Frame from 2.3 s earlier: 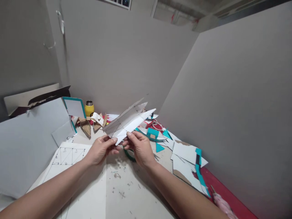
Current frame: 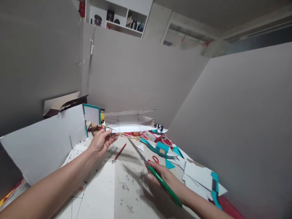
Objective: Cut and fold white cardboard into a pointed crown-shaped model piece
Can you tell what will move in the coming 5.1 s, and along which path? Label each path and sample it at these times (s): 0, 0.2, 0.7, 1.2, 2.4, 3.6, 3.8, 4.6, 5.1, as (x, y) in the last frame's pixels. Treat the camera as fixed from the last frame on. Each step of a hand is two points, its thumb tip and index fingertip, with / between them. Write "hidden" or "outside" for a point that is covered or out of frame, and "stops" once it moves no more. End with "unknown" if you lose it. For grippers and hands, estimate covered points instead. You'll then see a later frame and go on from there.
white cardboard piece with three points: (128, 123) (130, 124) (140, 134) (143, 138) (125, 166) (117, 139) (118, 141) (130, 167) (133, 164)
large scissors with green and orange handles: (151, 169) (149, 167) (149, 167) (150, 169) (154, 189) (144, 161) (141, 160) (165, 175) (165, 175)
left hand: (112, 131)/(108, 130) (114, 132)/(111, 131) (122, 141)/(119, 138) (123, 143)/(120, 137) (119, 137)/(125, 144) (116, 145)/(114, 126) (117, 147)/(116, 128) (138, 165)/(131, 147) (136, 167)/(135, 153)
right hand: (146, 175)/(150, 178) (145, 172)/(146, 175) (143, 171)/(148, 175) (143, 174)/(152, 180) (157, 201)/(169, 199) (145, 163)/(150, 164) (141, 166)/(147, 163) (130, 160)/(128, 164) (132, 157)/(129, 167)

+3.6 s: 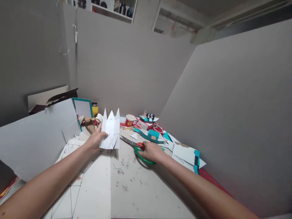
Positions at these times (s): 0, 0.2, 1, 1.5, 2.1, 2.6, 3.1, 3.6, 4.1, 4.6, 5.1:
white cardboard piece with three points: (110, 130) (112, 132) (124, 154) (126, 151) (127, 151) (125, 150) (127, 152) (128, 158) (131, 156) (132, 155) (124, 154)
large scissors with green and orange handles: (137, 147) (134, 147) (149, 153) stops
left hand: (109, 136)/(106, 119) (110, 137)/(109, 120) (130, 150)/(124, 136) (129, 153)/(128, 141) (124, 146)/(121, 139) (122, 147)/(122, 142) (125, 150)/(127, 144) (129, 156)/(127, 150) (128, 151)/(128, 141) (133, 160)/(130, 143) (130, 155)/(120, 138)
right hand: (138, 149)/(143, 149) (135, 152)/(139, 149) (124, 148)/(122, 152) (124, 145)/(123, 154) (129, 148)/(127, 149) (131, 148)/(127, 145) (134, 149)/(128, 145) (129, 148)/(128, 144) (132, 144)/(129, 141) (130, 146)/(128, 143) (133, 145)/(128, 150)

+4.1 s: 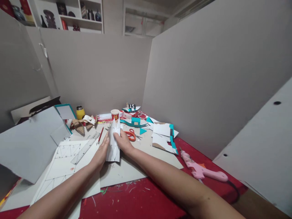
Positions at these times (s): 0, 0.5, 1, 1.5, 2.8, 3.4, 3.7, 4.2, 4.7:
white cardboard piece with three points: (114, 142) (113, 140) (107, 141) (111, 142) (113, 139) (115, 144) (115, 150) (115, 159) (110, 163)
left hand: (109, 138)/(110, 132) (114, 144)/(111, 132) (110, 140)/(103, 130) (115, 143)/(110, 134) (110, 142)/(111, 137) (112, 140)/(113, 138) (110, 138)/(111, 137) (107, 136)/(109, 133) (103, 136)/(106, 133)
right hand: (113, 133)/(111, 131) (110, 134)/(109, 132) (110, 131)/(109, 137) (108, 133)/(110, 136) unknown

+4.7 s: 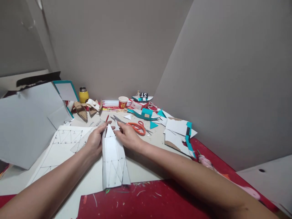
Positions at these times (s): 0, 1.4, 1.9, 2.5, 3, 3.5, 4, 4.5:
white cardboard piece with three points: (114, 157) (118, 163) (119, 161) (118, 162) (119, 162) (119, 164) (118, 161) (119, 160)
right hand: (116, 131)/(111, 127) (118, 141)/(114, 127) (118, 137)/(114, 132) (117, 139)/(112, 135) (117, 139)/(111, 136) (115, 139)/(112, 137) (113, 136)/(113, 136) (113, 135)/(115, 136)

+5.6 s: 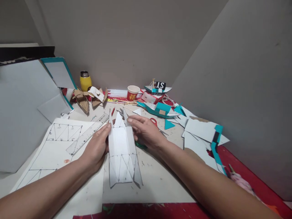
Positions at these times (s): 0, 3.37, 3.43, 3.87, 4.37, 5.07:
white cardboard piece with three points: (122, 149) (128, 127) (127, 128) (118, 113) (113, 110) (95, 105)
large scissors with green and orange handles: (139, 139) (139, 139) (139, 139) (139, 139) (139, 139) (135, 126)
left hand: (115, 124)/(120, 122) (119, 127)/(120, 131) (120, 132)/(121, 134) (113, 122)/(116, 119) (112, 127)/(112, 119) (103, 121)/(100, 114)
right hand: (127, 120)/(125, 120) (141, 106)/(144, 109) (141, 106)/(143, 108) (120, 131)/(117, 130) (127, 117)/(125, 117) (143, 137)/(139, 126)

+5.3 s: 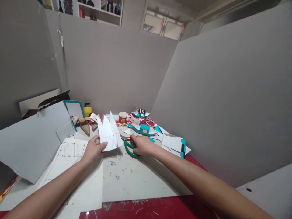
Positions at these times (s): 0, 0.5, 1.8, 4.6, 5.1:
white cardboard piece with three points: (109, 134) (122, 148) (122, 156) stops
large scissors with green and orange handles: (130, 143) (135, 138) stops
left hand: (110, 143)/(106, 137) (121, 157)/(116, 151) (123, 179)/(126, 165) (121, 176)/(126, 163) (123, 177)/(124, 160)
right hand: (136, 149)/(132, 141) (138, 142)/(135, 139) (139, 188)/(131, 168) (137, 150)/(134, 143) (125, 147)/(125, 147)

